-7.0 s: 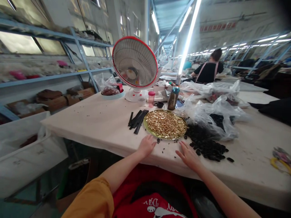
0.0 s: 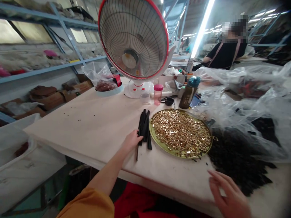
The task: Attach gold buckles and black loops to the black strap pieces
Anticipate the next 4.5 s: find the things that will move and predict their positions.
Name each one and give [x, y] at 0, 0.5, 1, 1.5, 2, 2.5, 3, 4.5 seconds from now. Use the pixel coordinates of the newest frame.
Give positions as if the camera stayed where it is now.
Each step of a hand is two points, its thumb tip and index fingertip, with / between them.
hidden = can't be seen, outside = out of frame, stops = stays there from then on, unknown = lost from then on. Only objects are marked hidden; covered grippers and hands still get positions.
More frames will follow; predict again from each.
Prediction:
black strap piece: [137, 147] [167, 181] [181, 200] [180, 194] [185, 193] [184, 195] [196, 182] [169, 172]
small black loop: hidden hidden hidden [223, 181] [224, 187] [212, 180] [208, 181] [176, 159]
left hand: [142, 137]/[139, 131] [177, 170]/[180, 173] [197, 191]/[201, 197] [195, 186]/[201, 187] [195, 182]/[202, 187] [195, 190]/[201, 187] [195, 185]/[196, 191] [178, 165]/[179, 158]

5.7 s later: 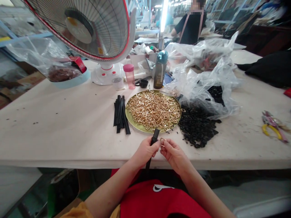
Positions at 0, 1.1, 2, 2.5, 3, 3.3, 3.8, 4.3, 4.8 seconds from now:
black strap piece: [151, 149] [155, 150] [161, 152] [162, 153] [163, 149] [163, 149] [164, 151] [162, 154] [164, 154]
gold buckle: [162, 142] [164, 145] [164, 149] [164, 152] [161, 150] [161, 152] [161, 154] stops
left hand: [162, 141]/[160, 145] [159, 151]/[161, 155] [162, 156]/[161, 159] [161, 158]/[161, 162] [163, 153]/[161, 156] [161, 153]/[159, 156] [162, 154]/[159, 158] [164, 160]/[160, 161] [165, 160]/[159, 161]
right hand: [164, 143]/[163, 144] [166, 147]/[166, 148] [165, 150]/[166, 149] [166, 151]/[167, 151] [163, 153]/[161, 152] [164, 153]/[162, 151] [163, 154]/[163, 155] [164, 153]/[166, 156] [163, 154]/[165, 158]

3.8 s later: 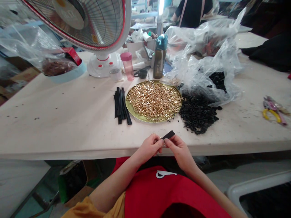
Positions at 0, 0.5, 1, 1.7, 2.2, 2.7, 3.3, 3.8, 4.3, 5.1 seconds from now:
black strap piece: [165, 137] [164, 140] [165, 140] [163, 131] [162, 132] [158, 132] [158, 131] [164, 129] [162, 132] [162, 138]
small black loop: hidden hidden hidden hidden hidden hidden hidden [178, 117] [173, 127] [167, 137]
left hand: [163, 140]/[160, 144] [166, 145]/[162, 146] [166, 145]/[161, 147] [165, 133]/[164, 137] [163, 133]/[163, 137] [159, 134]/[158, 137] [159, 133]/[158, 136] [164, 130]/[164, 133] [164, 133]/[165, 134] [165, 140]/[164, 145]
right hand: [165, 140]/[164, 141] [165, 139]/[167, 142] [164, 140]/[166, 143] [190, 125]/[189, 124] [179, 124]/[178, 124] [184, 120]/[185, 119] [185, 117]/[184, 115] [179, 119]/[180, 121] [172, 130]/[173, 130] [171, 135]/[168, 134]

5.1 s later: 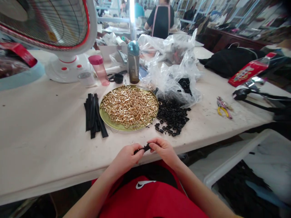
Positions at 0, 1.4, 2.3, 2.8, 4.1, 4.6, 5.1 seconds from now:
black strap piece: [141, 150] [139, 156] [146, 163] [147, 168] stops
small black loop: [146, 148] [145, 155] hidden hidden hidden hidden hidden
left hand: [144, 151]/[143, 157] [142, 157]/[142, 158] [144, 168]/[149, 164] [144, 173]/[151, 166] [144, 169]/[144, 178] [147, 170]/[145, 177] [146, 171]/[146, 183]
right hand: [149, 144]/[147, 144] [147, 150]/[150, 155] [148, 162]/[148, 164] [149, 166]/[150, 168] [149, 165]/[145, 163] [150, 161]/[147, 158] [149, 164]/[144, 159]

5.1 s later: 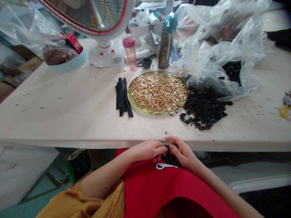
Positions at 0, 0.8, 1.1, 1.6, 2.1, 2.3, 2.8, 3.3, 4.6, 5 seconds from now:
black strap piece: [166, 148] [163, 133] [163, 131] [162, 133] [147, 122] [145, 122] [151, 122] [154, 127] [151, 127] [146, 125]
small black loop: hidden hidden hidden [160, 133] [152, 121] [152, 122] [152, 122] [154, 127] hidden [154, 125]
gold buckle: [180, 150] [174, 135] [175, 130] [174, 135] [162, 123] stops
small black loop: hidden hidden hidden [168, 132] [157, 122] [157, 122] [157, 122] hidden [155, 126] [160, 125]
left hand: [167, 150]/[164, 160] [162, 136]/[158, 143] [160, 132]/[162, 138] [159, 134]/[159, 139] [138, 112]/[136, 112] [125, 98]/[122, 97] [150, 123]/[147, 121] [151, 127]/[152, 127] [156, 129]/[156, 123] [121, 96]/[118, 96]
right hand: [170, 146]/[164, 141] [164, 132]/[161, 132] [165, 126]/[161, 128] [163, 133]/[160, 127] [163, 126]/[162, 121] [161, 125]/[160, 120] [158, 124]/[157, 119] [159, 128]/[157, 129] [159, 125]/[157, 123] [164, 123]/[165, 119]

